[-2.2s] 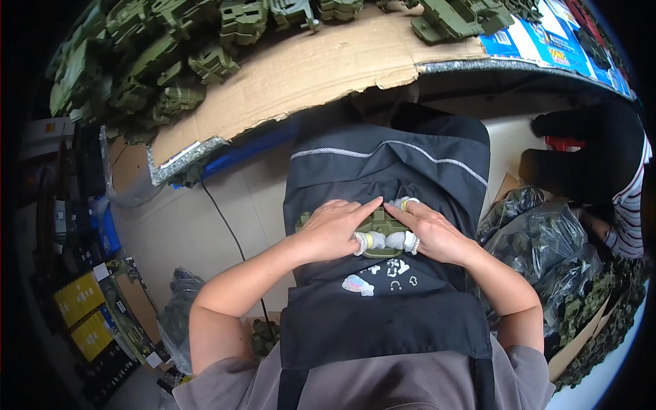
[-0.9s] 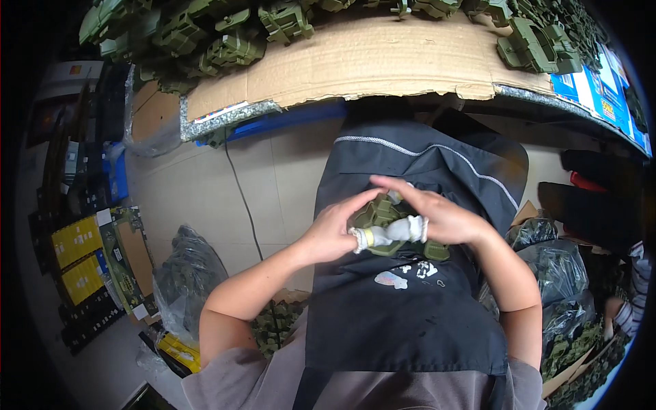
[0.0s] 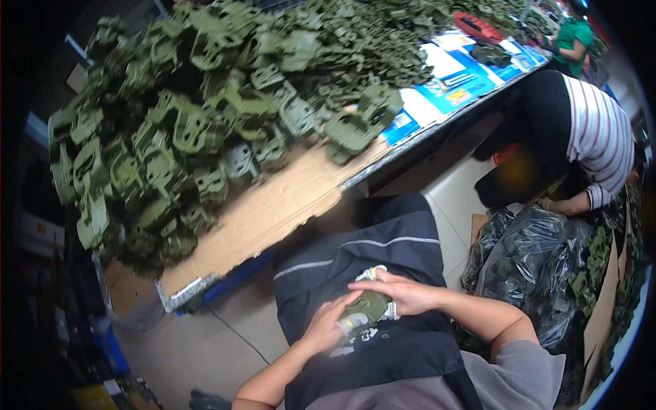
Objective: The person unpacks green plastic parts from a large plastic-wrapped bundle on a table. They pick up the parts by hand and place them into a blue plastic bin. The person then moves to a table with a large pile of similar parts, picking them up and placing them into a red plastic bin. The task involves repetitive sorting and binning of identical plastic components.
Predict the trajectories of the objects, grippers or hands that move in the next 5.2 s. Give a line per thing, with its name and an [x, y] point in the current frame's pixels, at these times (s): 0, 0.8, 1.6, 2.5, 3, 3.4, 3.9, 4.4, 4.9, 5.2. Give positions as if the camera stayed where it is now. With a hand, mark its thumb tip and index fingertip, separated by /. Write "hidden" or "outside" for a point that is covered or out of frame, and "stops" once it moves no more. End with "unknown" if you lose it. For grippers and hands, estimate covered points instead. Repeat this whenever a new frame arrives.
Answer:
green plastic toy car body: [364, 311] [391, 300] [420, 286] [509, 183] [524, 216] [520, 229] [533, 208] [530, 222] [505, 267] [496, 259]
left hand: [361, 323]/[358, 290] [352, 329]/[323, 273] [371, 328]/[357, 266] [383, 254]/[372, 199] [450, 258]/[482, 198] [464, 263]/[491, 219] [494, 237]/[507, 198] [481, 228]/[495, 212] [442, 272]/[480, 234] [422, 289]/[431, 207]
right hand: [386, 307]/[353, 286] [410, 311]/[405, 280] [432, 308]/[426, 269] [504, 223]/[517, 195] [488, 250]/[509, 214] [488, 267]/[503, 229] [506, 233]/[527, 192] [503, 243]/[523, 213] [479, 282]/[492, 252] [484, 284]/[497, 247]

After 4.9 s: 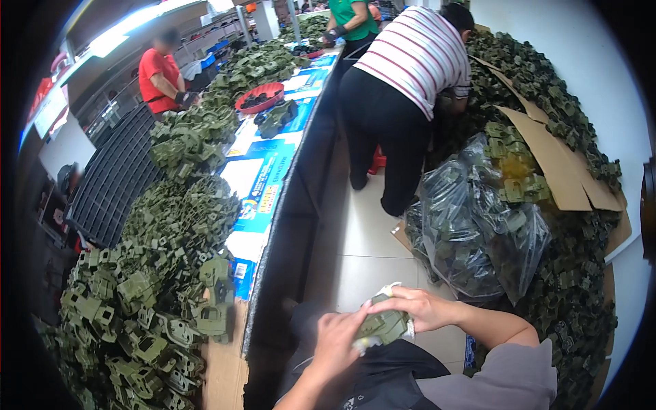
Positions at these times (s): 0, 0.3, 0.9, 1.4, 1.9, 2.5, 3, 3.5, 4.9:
green plastic toy car body: [381, 325] [360, 334] [358, 343] [351, 352] [364, 231] [245, 146] [248, 136] stops
left hand: [363, 344]/[357, 301] [351, 374]/[302, 321] [352, 379]/[320, 341] [347, 386]/[310, 348] [313, 365]/[280, 343] [328, 380]/[312, 365] [323, 381]/[312, 359] [341, 387]/[334, 364] [313, 373]/[299, 353]
right hand: [393, 330]/[373, 310] [397, 329]/[375, 301] [392, 340]/[369, 311] [391, 345]/[363, 321] [410, 246]/[394, 239] [246, 160]/[259, 145] [327, 263]/[316, 258] outside [347, 359]/[330, 344]

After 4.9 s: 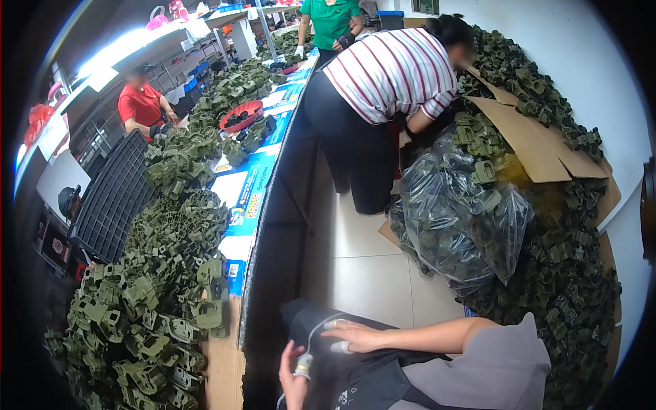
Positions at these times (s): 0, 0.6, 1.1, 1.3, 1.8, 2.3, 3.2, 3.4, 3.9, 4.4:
left hand: [308, 361]/[293, 342] [320, 339]/[298, 312] [385, 299]/[358, 235] [463, 292]/[443, 218] [478, 348]/[475, 253] [335, 326]/[324, 293] [304, 372]/[291, 362] [303, 369]/[292, 357] [306, 368]/[298, 357] [312, 371]/[300, 360]
right hand: [340, 347]/[323, 333] [335, 352]/[327, 338] [339, 353]/[328, 339] [339, 353]/[331, 340] [343, 353]/[332, 339] [342, 351]/[331, 339] [431, 153]/[432, 146] [429, 156]/[430, 153] [429, 150]/[431, 144] [421, 202]/[418, 193]

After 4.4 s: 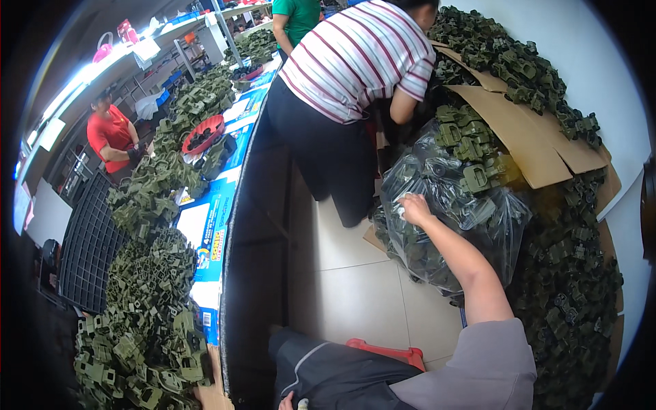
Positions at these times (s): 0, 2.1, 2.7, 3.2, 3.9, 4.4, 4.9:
green toy car half shell: [190, 351] [193, 347] [225, 376] outside outside outside outside
green toy car half shell: [195, 345] [197, 337] [218, 360] [287, 346] [194, 347] [200, 345] [200, 345]
small green plastic insert: hidden hidden hidden hidden hidden [200, 295] [270, 397]
left hand: [303, 403]/[290, 393] [182, 359]/[173, 342] [242, 392]/[205, 385] outside outside outside/[280, 409] outside/[272, 400]
right hand: [403, 214]/[399, 203] [264, 382]/[247, 366] [243, 389]/[231, 345] [316, 367]/[288, 331] [219, 334]/[196, 337] [205, 300]/[203, 292] [290, 394]/[275, 396]

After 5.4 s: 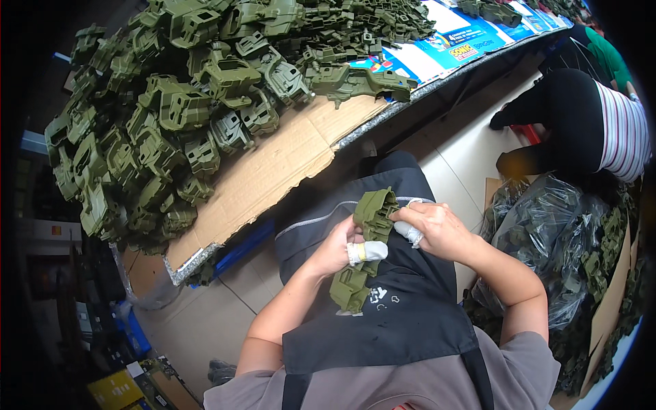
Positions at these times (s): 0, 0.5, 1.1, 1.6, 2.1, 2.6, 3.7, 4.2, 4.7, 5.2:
green toy car half shell: [364, 249] [367, 249] [341, 243] [341, 245] [358, 246] [371, 258] [350, 223] [367, 209] [352, 210] [354, 212]
green toy car half shell: [359, 83] [359, 83] [359, 83] [359, 83] [359, 83] [359, 83] [359, 83] [380, 197] [368, 207] [365, 209]
small green plastic insert: hidden hidden hidden [395, 37] [417, 221] [394, 271] [378, 246] hidden hidden hidden
left hand: [380, 249]/[379, 212] [388, 260]/[382, 217] [331, 224]/[345, 227] [331, 222]/[348, 227] [354, 226]/[370, 232] [363, 236]/[381, 241] [324, 213]/[355, 203] [367, 211]/[349, 189] [358, 217]/[347, 192] [369, 220]/[352, 188]
right hand: [415, 229]/[397, 218] [412, 225]/[398, 216] [373, 60]/[379, 54] [387, 47]/[393, 40] [431, 235]/[427, 225] [413, 285]/[403, 274] [387, 94]/[373, 53] [400, 239]/[412, 200] [385, 258]/[407, 214] [385, 262]/[402, 214]

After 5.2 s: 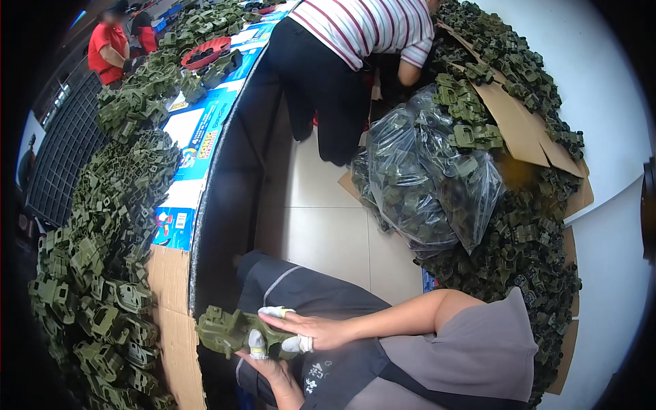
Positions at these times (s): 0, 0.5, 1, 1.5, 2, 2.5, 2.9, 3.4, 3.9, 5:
green toy car half shell: [242, 338] [265, 332] [309, 359] [310, 357] [308, 363] [309, 343] [315, 347] [279, 361] [302, 336] [275, 336]
green toy car half shell: [247, 329] [268, 323] [311, 352] [313, 349] [311, 354] [314, 337] [315, 341] [275, 351] [301, 326] [273, 322]
left hand: [253, 335]/[228, 324] [250, 358]/[209, 359] [315, 365]/[306, 339] [310, 365]/[306, 328] [314, 368]/[302, 330] [306, 377]/[276, 358] [312, 377]/[284, 362] [271, 364]/[229, 349] [302, 348]/[284, 322] [275, 368]/[231, 338]
right hand: [289, 350]/[265, 312] [300, 328]/[279, 302] [338, 345]/[315, 336] [337, 343]/[310, 330] [344, 338]/[313, 331] [305, 372]/[266, 362] [313, 358]/[275, 364] [292, 361]/[245, 337] [323, 330]/[279, 327] [316, 319]/[279, 291]

